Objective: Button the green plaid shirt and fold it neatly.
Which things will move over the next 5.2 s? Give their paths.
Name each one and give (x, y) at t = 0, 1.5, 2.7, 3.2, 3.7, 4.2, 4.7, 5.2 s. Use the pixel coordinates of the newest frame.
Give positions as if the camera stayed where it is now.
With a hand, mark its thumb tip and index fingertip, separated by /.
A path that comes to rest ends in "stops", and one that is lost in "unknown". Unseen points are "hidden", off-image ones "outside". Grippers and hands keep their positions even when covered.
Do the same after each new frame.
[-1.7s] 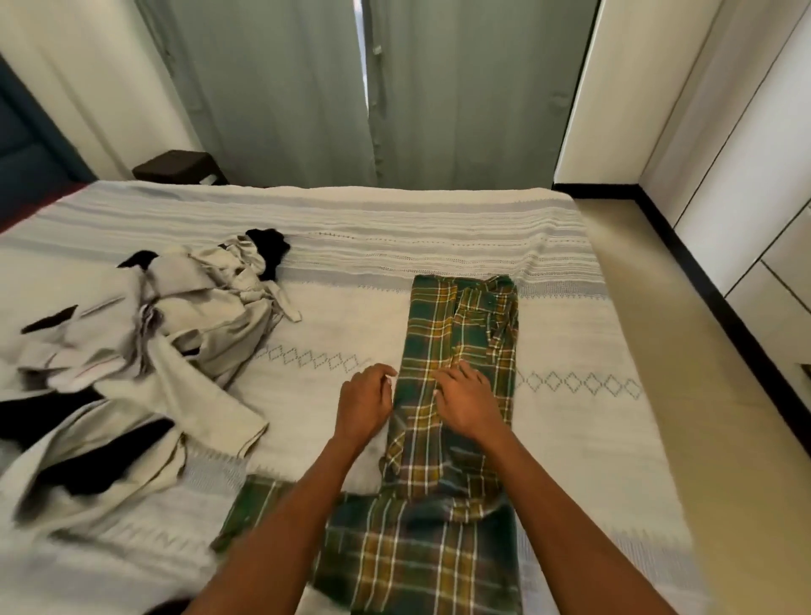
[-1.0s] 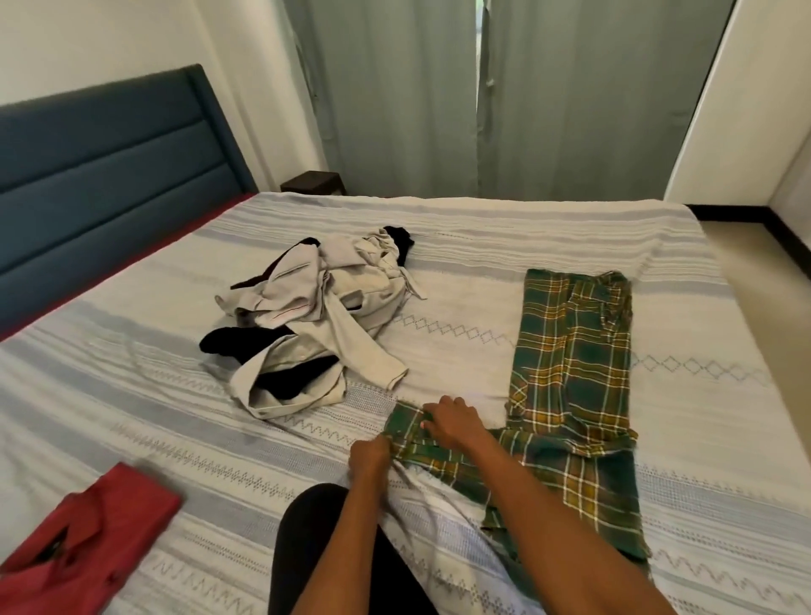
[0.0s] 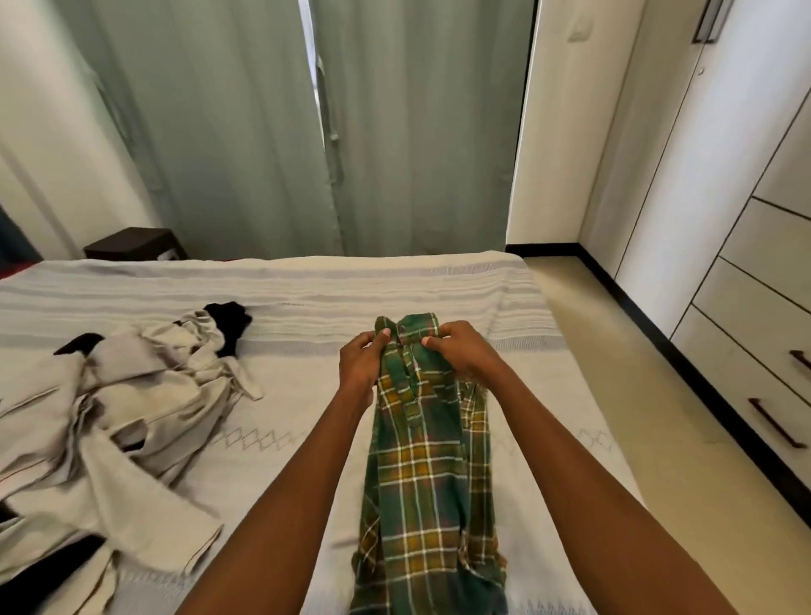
green plaid shirt: (424, 488) (427, 566) outside outside outside (436, 488) (434, 491) (434, 479)
left hand: (388, 332)/(390, 338) (402, 572)/(398, 522) outside outside (357, 594)/(368, 590) (375, 378)/(378, 379) (383, 385)/(377, 385) (417, 485)/(412, 461)
right hand: (423, 337)/(426, 347) (429, 533)/(437, 493) outside outside (507, 578)/(497, 559) (468, 379)/(470, 379) (460, 383)/(474, 384) (446, 503)/(456, 469)

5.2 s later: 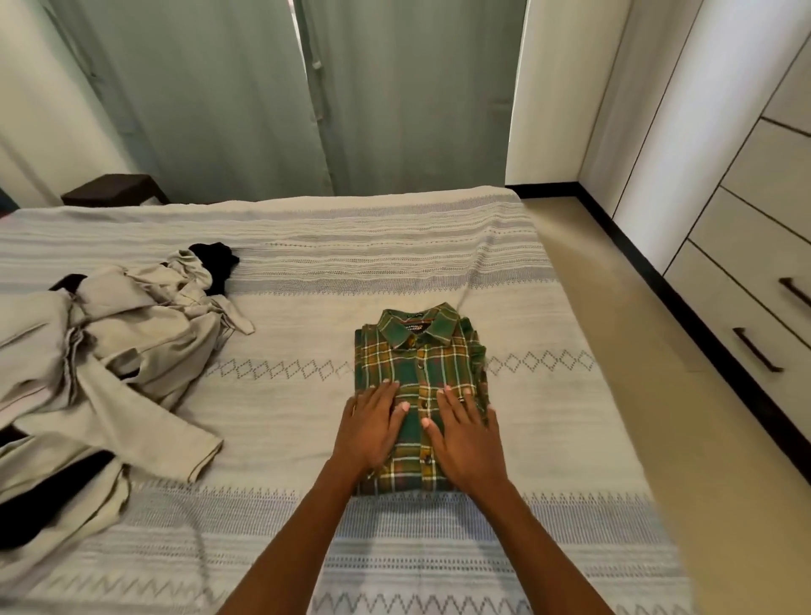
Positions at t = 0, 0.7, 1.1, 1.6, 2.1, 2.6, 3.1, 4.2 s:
green plaid shirt: (419, 399) (422, 409) (420, 393) (418, 573) (419, 610) outside outside outside
left hand: (402, 403)/(398, 383) (394, 515)/(380, 451) (364, 439)/(368, 429) (269, 315)/(293, 334) (323, 441)/(326, 466) outside outside/(391, 583) outside/(305, 572)
right hand: (430, 417)/(441, 389) (447, 505)/(462, 444) (474, 443)/(472, 413) (511, 315)/(497, 302) (470, 433)/(470, 431) outside outside/(431, 576) outside/(378, 553)

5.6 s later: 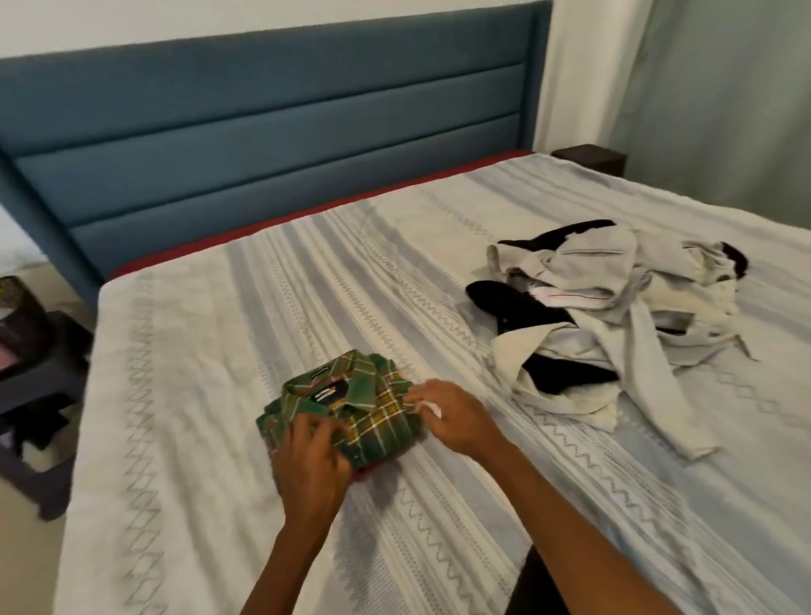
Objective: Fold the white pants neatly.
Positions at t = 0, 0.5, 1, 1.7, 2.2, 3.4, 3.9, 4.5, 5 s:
white pants: (627, 349) (617, 355) (625, 397) (761, 484) (787, 532) outside outside outside outside
left hand: (337, 459)/(342, 432) (480, 400)/(503, 389) (608, 390)/(606, 403) outside outside outside outside outside outside
right hand: (423, 405)/(408, 395) (523, 404)/(527, 384) (681, 461)/(675, 459) outside outside outside outside unknown

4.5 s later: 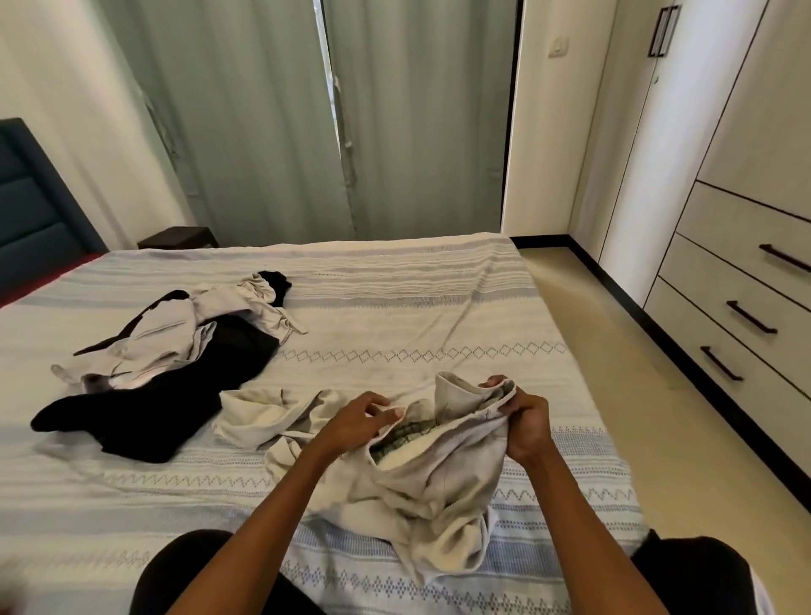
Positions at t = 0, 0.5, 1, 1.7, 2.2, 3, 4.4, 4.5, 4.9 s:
white pants: (405, 476) (402, 493) (394, 475) (401, 359) (406, 404) (398, 407) (365, 400) (366, 395) (405, 347)
left hand: (400, 409)/(391, 412) (372, 419)/(404, 420) (333, 399)/(358, 393) (329, 338)/(347, 335) (356, 482)/(359, 467) (346, 457)/(337, 466) (437, 410)/(417, 380) (443, 426)/(412, 387) (368, 235)/(363, 240)
right hand: (499, 410)/(485, 389) (483, 411)/(475, 391) (511, 365)/(510, 360) (551, 357)/(529, 345) (483, 496)/(472, 470) (501, 450)/(498, 436) (438, 366)/(435, 355) (441, 344)/(440, 336) (463, 183)/(479, 201)

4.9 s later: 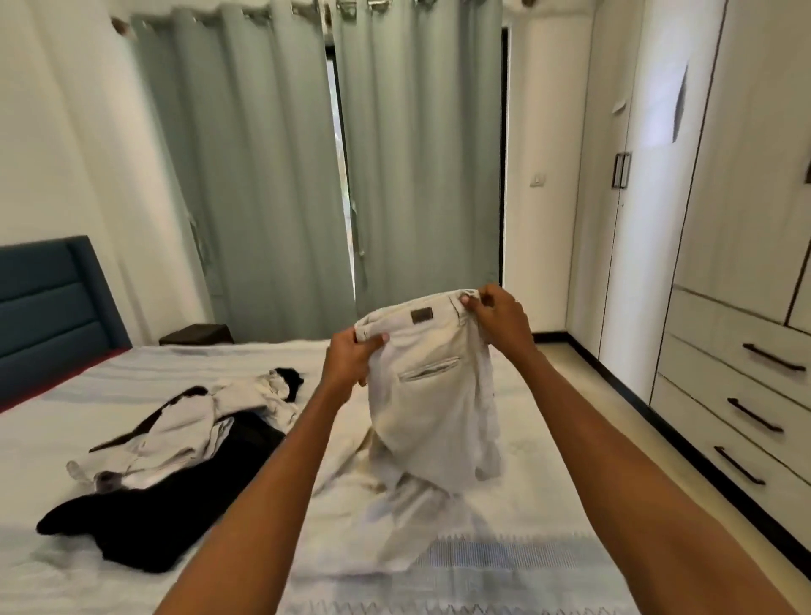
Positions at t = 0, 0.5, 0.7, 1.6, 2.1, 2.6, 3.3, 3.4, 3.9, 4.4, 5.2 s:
white pants: (418, 437) (395, 176) (398, 148) (443, 285) (447, 204) (449, 170) (461, 451) (462, 477) (467, 521) (463, 499) (458, 495)
left hand: (386, 336)/(382, 340) outside outside (402, 181)/(406, 198) (400, 127)/(406, 130) (415, 146)/(417, 145) (428, 533)/(437, 528) (420, 577)/(426, 558) outside (415, 505)/(414, 496) (391, 496)/(373, 514)
right hand: (465, 296)/(478, 309) outside outside (489, 169)/(487, 187) (463, 106)/(457, 109) (480, 121)/(474, 121) (521, 531)/(515, 525) (534, 593)/(519, 580) outside (509, 531)/(526, 534) (520, 534)/(525, 532)

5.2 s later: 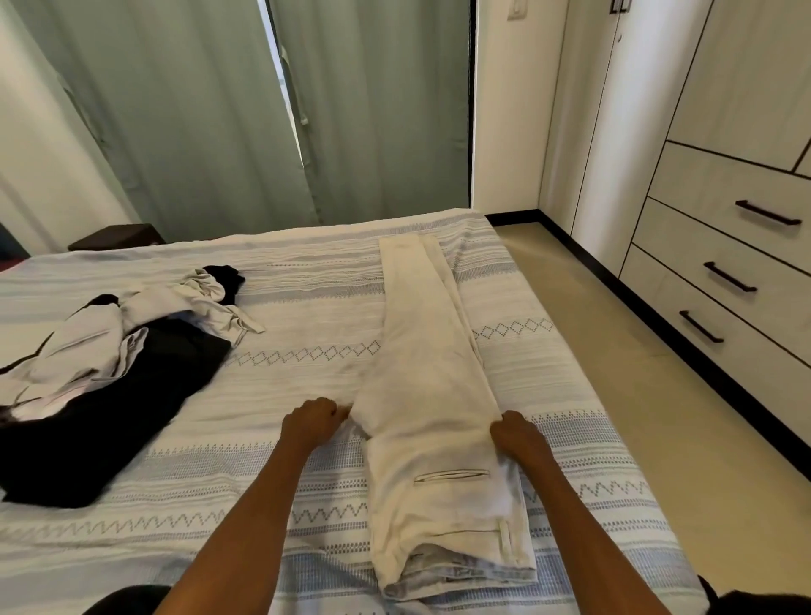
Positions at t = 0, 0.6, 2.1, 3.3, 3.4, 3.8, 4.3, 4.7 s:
white pants: (428, 393) (433, 386) (436, 448) (429, 384) (427, 374) (423, 327) (417, 283) (421, 287)
left hand: (351, 403)/(332, 422) (368, 399)/(350, 410) (363, 479)/(350, 465) (387, 340)/(385, 338) (388, 321)/(386, 319) (393, 275)/(386, 272) (392, 243)/(393, 245) (401, 249)/(398, 254)
right hand: (497, 428)/(503, 423) (497, 426)/(499, 428) (501, 486)/(507, 466) (464, 339)/(466, 335) (455, 319)/(459, 315) (430, 268)/(435, 268) (423, 239)/(421, 233) (437, 250)/(429, 246)

